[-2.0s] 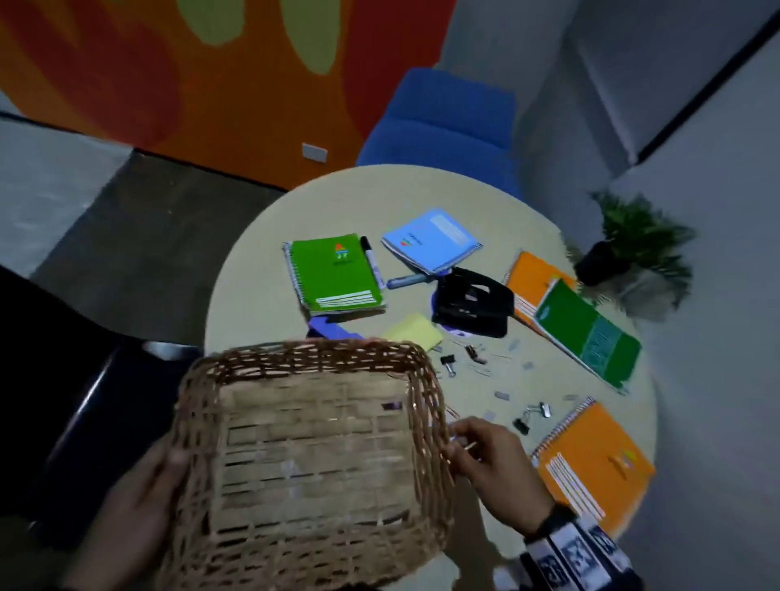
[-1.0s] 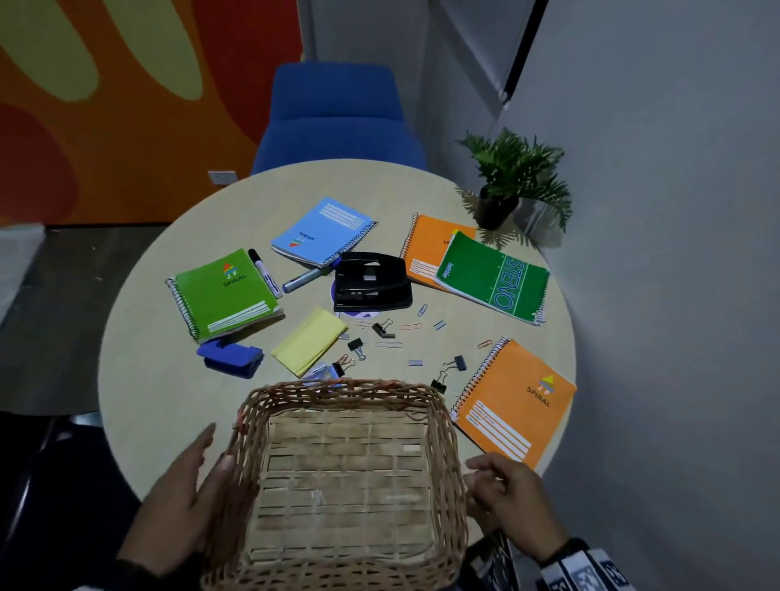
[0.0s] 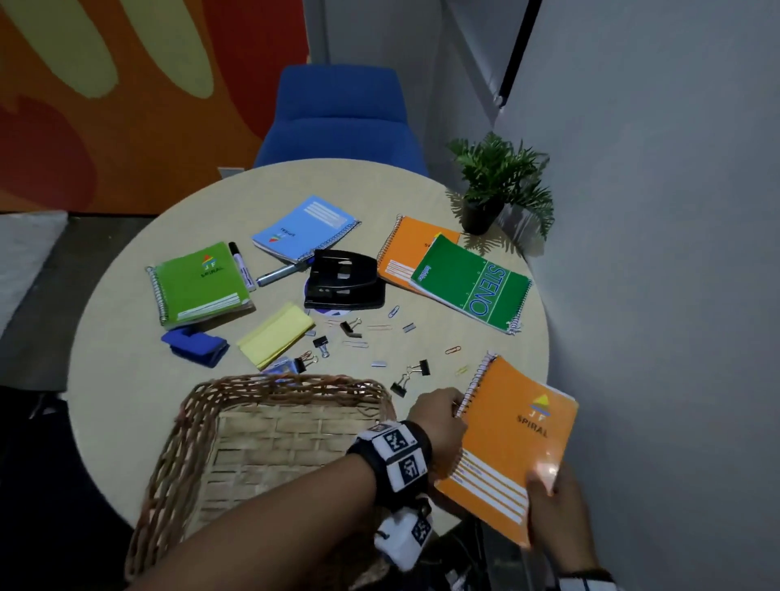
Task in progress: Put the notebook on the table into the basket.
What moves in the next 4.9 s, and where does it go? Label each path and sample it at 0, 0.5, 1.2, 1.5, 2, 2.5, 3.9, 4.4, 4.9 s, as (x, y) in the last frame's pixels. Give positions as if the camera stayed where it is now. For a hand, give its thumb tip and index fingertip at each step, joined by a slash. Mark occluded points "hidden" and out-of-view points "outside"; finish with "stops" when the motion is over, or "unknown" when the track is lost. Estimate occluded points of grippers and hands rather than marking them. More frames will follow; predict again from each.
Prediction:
orange spiral notebook: (509, 445) (319, 461) (314, 486) (311, 491) (344, 385) (344, 385) hidden hidden hidden
green steno notebook: (472, 283) (472, 283) (472, 283) (472, 283) (463, 281) (469, 299) (335, 472) (335, 441) (335, 441)
left hand: (462, 418)/(459, 406) (282, 456)/(292, 409) (302, 484)/(299, 437) (301, 469)/(302, 436) (439, 316)/(444, 317) (460, 303)/(464, 305) (282, 481)/(277, 473) (246, 346)/(242, 353) (201, 306)/(193, 311)
right hand: (529, 473)/(535, 455) (369, 463)/(370, 435) (369, 497)/(367, 429) (347, 474)/(364, 442) (497, 296)/(506, 272) (509, 295)/(513, 283) (386, 479)/(383, 465) (422, 294)/(436, 312) (412, 273)/(423, 263)

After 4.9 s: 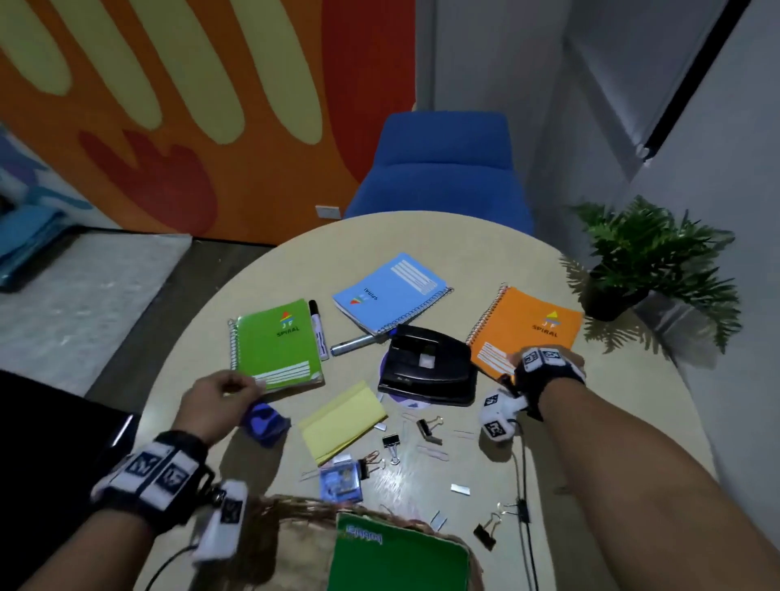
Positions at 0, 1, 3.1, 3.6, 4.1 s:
orange spiral notebook: (524, 331) (582, 354) (369, 574) stops
light green spiral notebook: (277, 347) (259, 327) outside stops
left hand: (265, 388)/(256, 395) (190, 365)/(195, 351) unknown
right hand: (512, 365)/(527, 351) (606, 403)/(637, 381) unknown

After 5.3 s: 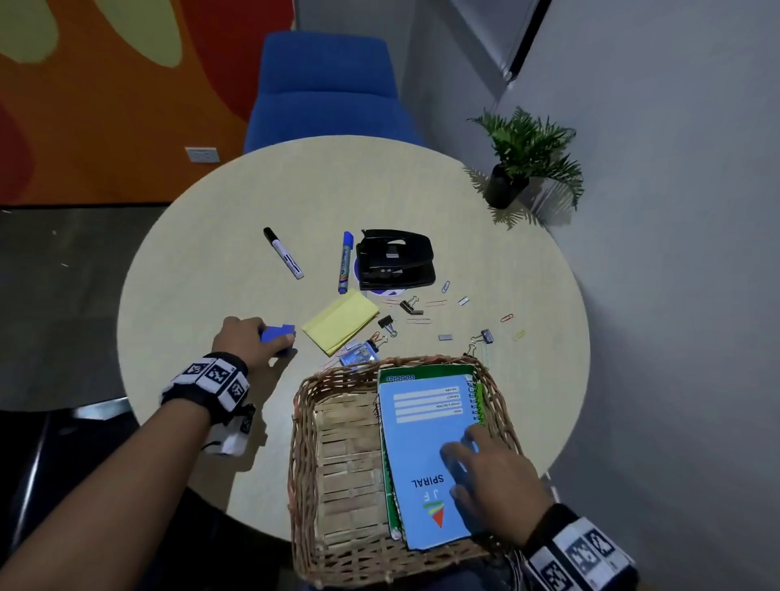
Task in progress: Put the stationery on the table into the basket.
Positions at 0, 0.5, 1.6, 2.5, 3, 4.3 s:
small blue hole punch: (275, 334) (347, 402) (346, 397) (343, 410) stops
yellow sticky note pad: (340, 322) (340, 322) (327, 332) (355, 510) (357, 492) (357, 492)
black-capped white marker: (283, 252) (283, 252) (283, 252) (283, 252) (283, 252) (308, 376)
blue marker: (345, 262) (345, 262) (345, 262) (345, 262) (345, 262) (332, 283)
left hand: (294, 338)/(266, 346) (376, 419)/(341, 416) (368, 419)/(356, 410) (283, 495)/(278, 483) (291, 495)/(295, 482) (311, 408)/(320, 407)
right hand: (457, 484)/(455, 461) (468, 438)/(462, 396) (338, 316)/(321, 306) (383, 492)/(374, 484) (350, 468)/(364, 412) (335, 329)/(328, 321)

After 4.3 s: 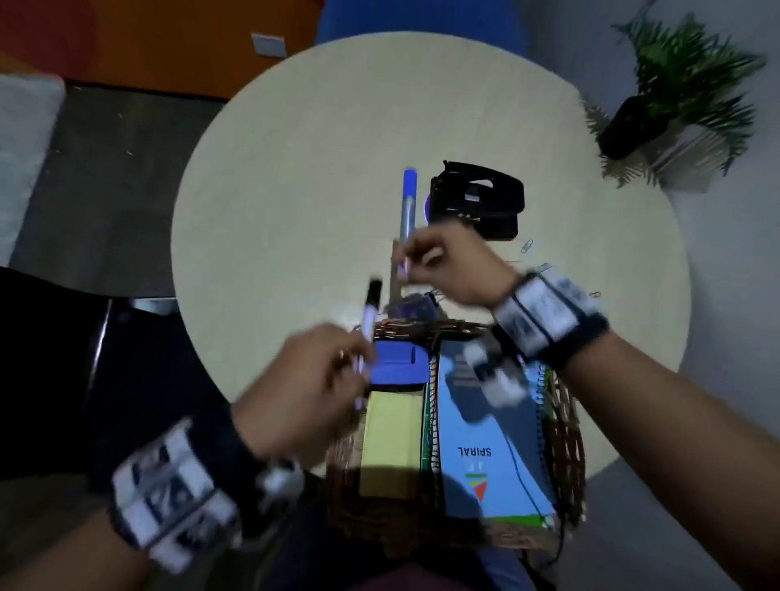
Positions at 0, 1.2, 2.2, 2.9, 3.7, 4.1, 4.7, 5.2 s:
black-capped white marker: (367, 327) (358, 429) stops
blue marker: (406, 222) (370, 440) stops
small clear blue box: (414, 307) (414, 307) (405, 391) (398, 407) stops
orange paper clip: hidden hidden hidden hidden (450, 324) (469, 272) (398, 461) (395, 438)
left hand: (369, 368)/(378, 368) (305, 494)/(302, 462) (289, 497)/(276, 466) (348, 281)/(343, 274) (365, 315)/(371, 319) (382, 306)/(387, 291) (362, 354)/(367, 349) (412, 300)/(402, 287)
right hand: (402, 278)/(396, 267) (434, 291)/(405, 277) (420, 394)/(386, 373) (501, 296)/(487, 287) (467, 310)/(471, 321) (487, 276)/(481, 273) (422, 444)/(404, 444) (579, 320)/(557, 301)

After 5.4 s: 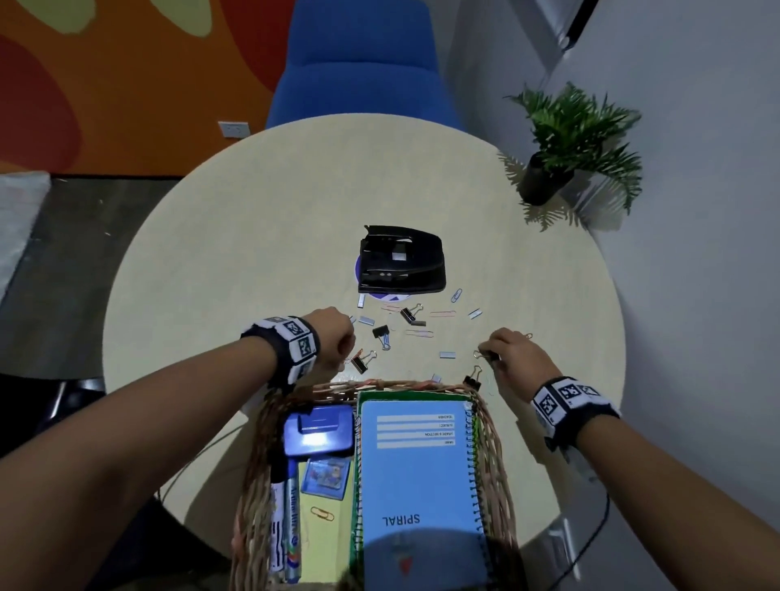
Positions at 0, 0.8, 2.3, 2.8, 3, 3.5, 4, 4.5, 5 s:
dark binder clip: (489, 355) (391, 427) (327, 548) stops
black binder clip: (472, 383) (472, 383) (472, 383) (468, 378) (476, 374) (451, 443) (319, 505) stops
strip of staples: (330, 354) (290, 347) hidden (342, 514) stops
pink paper clip: hidden (283, 368) (300, 391) (298, 376) (298, 373) (296, 389) (292, 410) (305, 467) (317, 524)
pale green paper clip: hidden hidden hidden hidden hidden hidden (485, 393) (502, 385) (498, 373)
left hand: (341, 367)/(337, 358) (283, 347)/(286, 345) (321, 551)/(328, 544) (293, 340)/(298, 336) (286, 366)/(293, 362) (295, 376)/(300, 381) (287, 425)/(286, 425) (322, 523)/(334, 532) (266, 325)/(272, 318)
right hand: (496, 360)/(484, 353) (387, 439)/(372, 418) (495, 401)/(482, 382) (474, 385)/(464, 378) (479, 381)/(474, 376) (451, 463)/(439, 455) (349, 526)/(315, 488) (498, 377)/(504, 376) (491, 379)/(503, 387)

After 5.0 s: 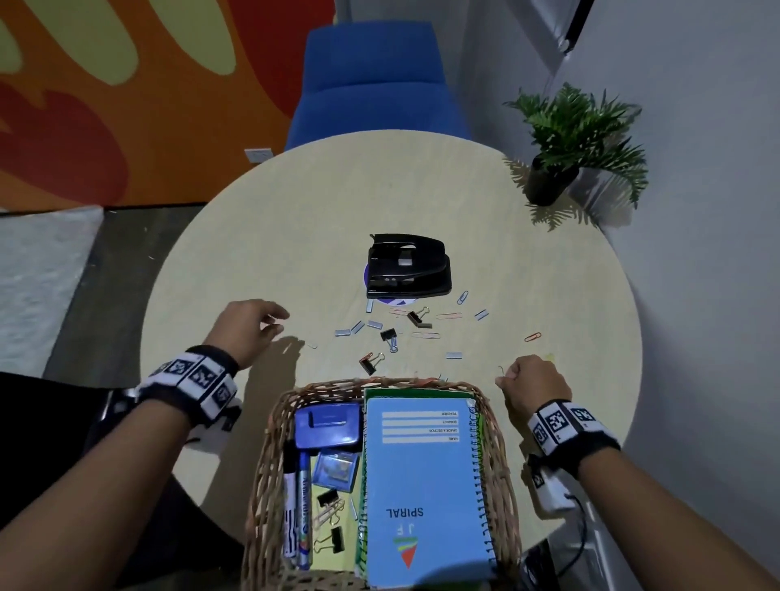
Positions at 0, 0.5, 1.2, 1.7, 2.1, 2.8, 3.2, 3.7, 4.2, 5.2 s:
black binder clip: (368, 364) (368, 364) (368, 364) (368, 364) (368, 364) (361, 319) (282, 412) hidden hidden (306, 513)
pale green paper clip: (502, 372) (523, 388) (371, 461) hidden hidden hidden hidden hidden hidden hidden
white paper clip: hidden hidden hidden hidden (443, 377) (462, 348) (374, 435) hidden hidden hidden
left hand: (277, 329)/(283, 323) (311, 335)/(306, 342) (315, 514)/(325, 501) (310, 389)/(313, 382) (332, 354)/(355, 348) (368, 329)/(365, 321) (291, 417)/(290, 410) (309, 542)/(321, 541) (304, 518)/(316, 511) (342, 338)/(340, 329)
right hand: (498, 378)/(510, 386) (528, 384)/(536, 394) (379, 457)/(366, 459) (400, 390)/(389, 381) (466, 384)/(449, 369) (464, 351)/(467, 349) (376, 439)/(375, 432) (379, 436)/(369, 419) (439, 381)/(409, 378) (468, 405)/(453, 398)

